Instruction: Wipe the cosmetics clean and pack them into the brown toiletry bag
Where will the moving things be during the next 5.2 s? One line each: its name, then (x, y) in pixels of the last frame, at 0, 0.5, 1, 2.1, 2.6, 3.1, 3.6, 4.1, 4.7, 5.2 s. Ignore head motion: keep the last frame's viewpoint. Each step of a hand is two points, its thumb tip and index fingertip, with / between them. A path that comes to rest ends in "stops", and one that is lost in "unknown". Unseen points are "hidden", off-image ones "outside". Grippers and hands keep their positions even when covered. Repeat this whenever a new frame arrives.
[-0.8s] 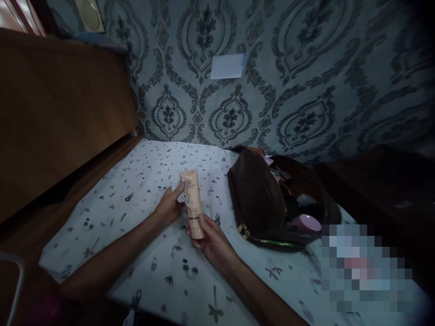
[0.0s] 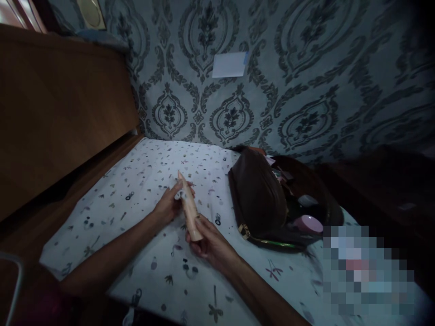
beige cosmetic tube: (189, 206) (187, 206) (203, 198) (186, 210) (187, 212) (206, 193) (196, 193) (190, 204) (185, 213) (185, 216)
white wipe: (179, 195) (174, 190) (196, 213) (164, 193) (174, 193) (205, 216) (190, 225) (162, 208) hidden hidden
left hand: (183, 179)/(190, 185) (176, 173)/(177, 178) (208, 220)/(208, 200) (179, 183)/(179, 180) (179, 177)/(180, 170) (204, 214)/(219, 203) (201, 206)/(200, 189) (181, 189)/(186, 185) (207, 210)/(209, 198) (176, 200)/(174, 207)
right hand: (195, 217)/(191, 223) (192, 221)/(192, 223) (209, 204)/(203, 214) (200, 212)/(198, 228) (187, 227)/(187, 219) (199, 220)/(204, 201) (198, 224)/(196, 200) (200, 220)/(204, 197) (200, 225)/(209, 192) (196, 224)/(192, 213)

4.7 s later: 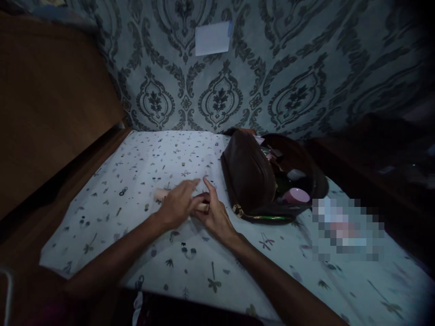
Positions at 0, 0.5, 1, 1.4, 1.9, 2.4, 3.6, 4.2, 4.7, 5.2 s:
beige cosmetic tube: (179, 200) (180, 203) (181, 197) (184, 195) (198, 177) (191, 185) (188, 190) (193, 189) (190, 190) (195, 187)
white wipe: hidden hidden (162, 194) (167, 178) (203, 216) (184, 203) (172, 201) (170, 194) (171, 199) (189, 208)
left hand: (200, 195)/(202, 184) (170, 190)/(169, 196) (166, 168)/(167, 182) (165, 156)/(173, 167) (203, 187)/(201, 185) (179, 167)/(185, 162) (178, 171)/(180, 173) (177, 171)/(180, 168) (178, 173)/(179, 174) (199, 186)/(195, 184)
right hand: (195, 210)/(202, 178) (191, 209)/(186, 200) (195, 209)/(188, 193) (192, 206)/(188, 193) (203, 191)/(197, 183) (198, 198)/(190, 198) (191, 209)/(196, 193) (194, 204)/(201, 196) (194, 204)/(199, 206) (194, 203)/(192, 204)

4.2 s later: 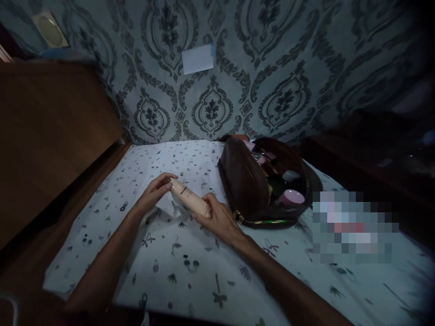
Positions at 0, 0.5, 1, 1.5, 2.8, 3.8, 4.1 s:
beige cosmetic tube: (190, 199) (187, 201) (190, 197) (193, 201) (333, 158) (277, 165) (277, 165)
white wipe: (168, 206) (173, 210) (211, 223) hidden (219, 200) stops
left hand: (173, 183)/(177, 179) (174, 185)/(176, 185) (195, 196)/(192, 194) (196, 204)/(191, 207) (179, 189)/(178, 178) (183, 201)/(183, 194) (184, 204)/(185, 198)
right hand: (193, 214)/(200, 205) (191, 215)/(198, 216) (191, 214)/(190, 214) (195, 208)/(198, 194) (346, 170)/(366, 168) (274, 179)/(279, 171) (276, 179)/(277, 170)

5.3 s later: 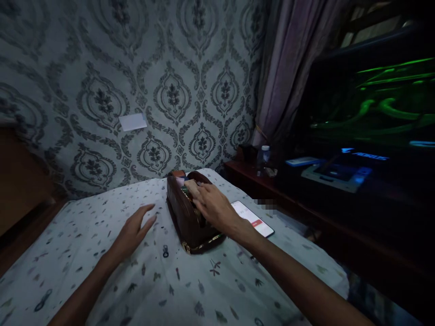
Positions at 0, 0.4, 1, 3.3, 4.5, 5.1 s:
left hand: (154, 216)/(155, 206) (175, 179)/(175, 174) (183, 185)/(176, 177) (178, 165)/(175, 158) (189, 185)/(201, 178) (193, 195)/(202, 189)
right hand: (197, 198)/(194, 190) (203, 185)/(204, 185) (196, 188)/(199, 182) (182, 200)/(189, 180) (191, 205)/(193, 184) (199, 202)/(203, 188)

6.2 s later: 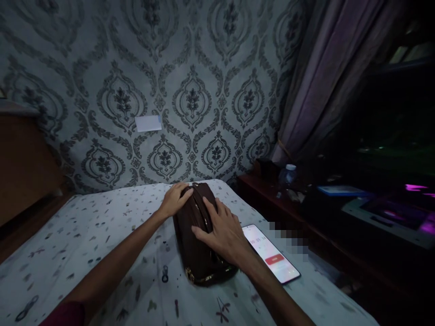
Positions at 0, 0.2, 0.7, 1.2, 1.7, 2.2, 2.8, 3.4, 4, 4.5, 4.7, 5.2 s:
left hand: (190, 188)/(190, 186) (181, 178)/(183, 185) (188, 185)/(186, 185) (188, 180)/(185, 180) (186, 178)/(183, 174) (187, 178)/(183, 175) (189, 179)/(186, 175) (190, 177)/(188, 176) (201, 176)/(198, 174) unknown
right hand: (194, 227)/(205, 199) (197, 227)/(205, 199) (198, 228)/(205, 199) (197, 227)/(204, 199) (196, 228)/(203, 197) (196, 229)/(194, 204) (195, 228)/(194, 204) (195, 229)/(194, 204) (194, 229)/(201, 199) (194, 229)/(200, 201) (194, 228)/(199, 200) (194, 229)/(203, 197)

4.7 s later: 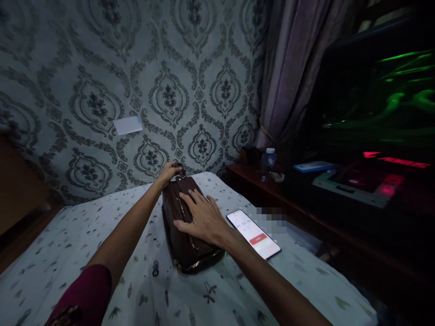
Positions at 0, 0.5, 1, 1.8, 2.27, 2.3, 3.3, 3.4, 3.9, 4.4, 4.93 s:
left hand: (184, 165)/(183, 164) (187, 169)/(186, 170) (187, 168)/(184, 169) (182, 174)/(178, 178) (172, 175)/(169, 175) (172, 175)/(169, 174) (189, 173)/(186, 174) (188, 172)/(185, 174) (190, 174)/(186, 177) stops

